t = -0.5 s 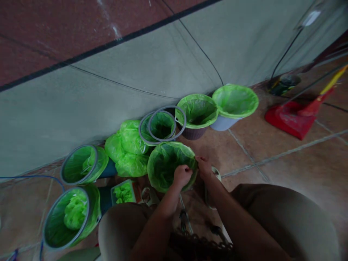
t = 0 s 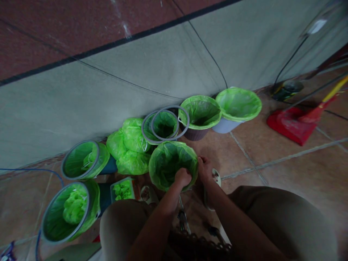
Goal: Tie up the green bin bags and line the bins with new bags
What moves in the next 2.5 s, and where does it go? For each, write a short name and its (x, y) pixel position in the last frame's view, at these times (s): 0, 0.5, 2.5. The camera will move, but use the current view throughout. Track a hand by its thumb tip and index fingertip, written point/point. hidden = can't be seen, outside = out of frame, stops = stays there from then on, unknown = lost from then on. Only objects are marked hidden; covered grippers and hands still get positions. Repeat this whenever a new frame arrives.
green bin bag: (172, 165) (172, 165) (177, 172)
left hand: (189, 176)/(190, 177) (199, 158)/(193, 162) (157, 159)/(157, 154)
right hand: (198, 158)/(197, 158) (197, 161)/(195, 160) (186, 152)/(185, 150)

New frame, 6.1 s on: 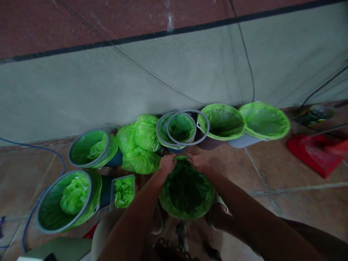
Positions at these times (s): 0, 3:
left hand: (176, 162)/(177, 158) (155, 146)/(156, 149)
right hand: (187, 159)/(185, 157) (196, 145)/(194, 149)

